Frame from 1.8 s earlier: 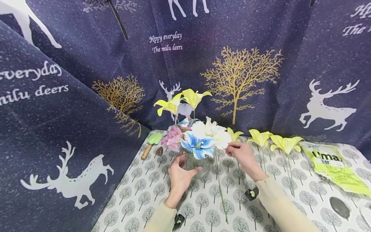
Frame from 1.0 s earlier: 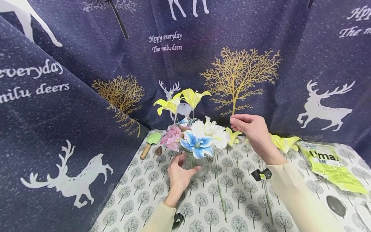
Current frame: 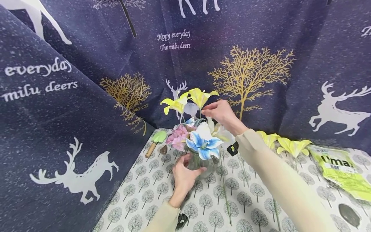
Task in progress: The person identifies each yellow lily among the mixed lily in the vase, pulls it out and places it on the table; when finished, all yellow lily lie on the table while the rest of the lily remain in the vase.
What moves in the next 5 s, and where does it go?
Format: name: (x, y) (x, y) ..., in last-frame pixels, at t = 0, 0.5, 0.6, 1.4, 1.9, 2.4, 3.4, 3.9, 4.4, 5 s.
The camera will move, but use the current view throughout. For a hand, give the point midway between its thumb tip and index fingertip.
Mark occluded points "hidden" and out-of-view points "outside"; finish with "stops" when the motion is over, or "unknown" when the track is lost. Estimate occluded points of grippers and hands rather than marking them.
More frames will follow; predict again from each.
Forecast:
yellow lily with green stem: (200, 98) (200, 98) (202, 96) (220, 86) (247, 77) (285, 70) outside outside (335, 142) (322, 167)
right hand: (202, 112) (199, 116) (200, 114) (213, 104) (231, 96) (258, 89) (348, 92) (350, 124) (324, 165) (313, 188)

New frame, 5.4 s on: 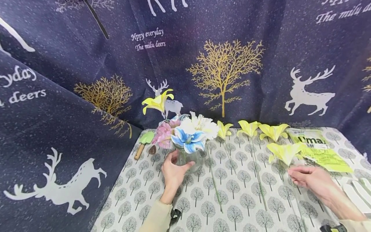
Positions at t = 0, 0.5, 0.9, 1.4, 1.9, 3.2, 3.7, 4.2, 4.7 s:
yellow lily with green stem: (286, 153) (284, 155) (278, 154) stops
yellow lily with green stem: (158, 102) (158, 102) (158, 102) (158, 102) (158, 102) (158, 102) (157, 103) (163, 99) (174, 87)
right hand: (290, 174) (289, 174) (293, 159) (266, 133) (216, 112) (162, 115) (163, 117) (166, 115) (173, 105)

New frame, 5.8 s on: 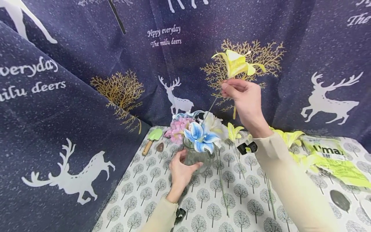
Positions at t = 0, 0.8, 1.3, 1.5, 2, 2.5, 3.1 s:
yellow lily with green stem: (237, 64) (299, 57) (370, 52) outside (338, 84) (265, 128) (253, 140)
right hand: (223, 84) (270, 75) (327, 72) (351, 76) (315, 110) (265, 143) (253, 155)

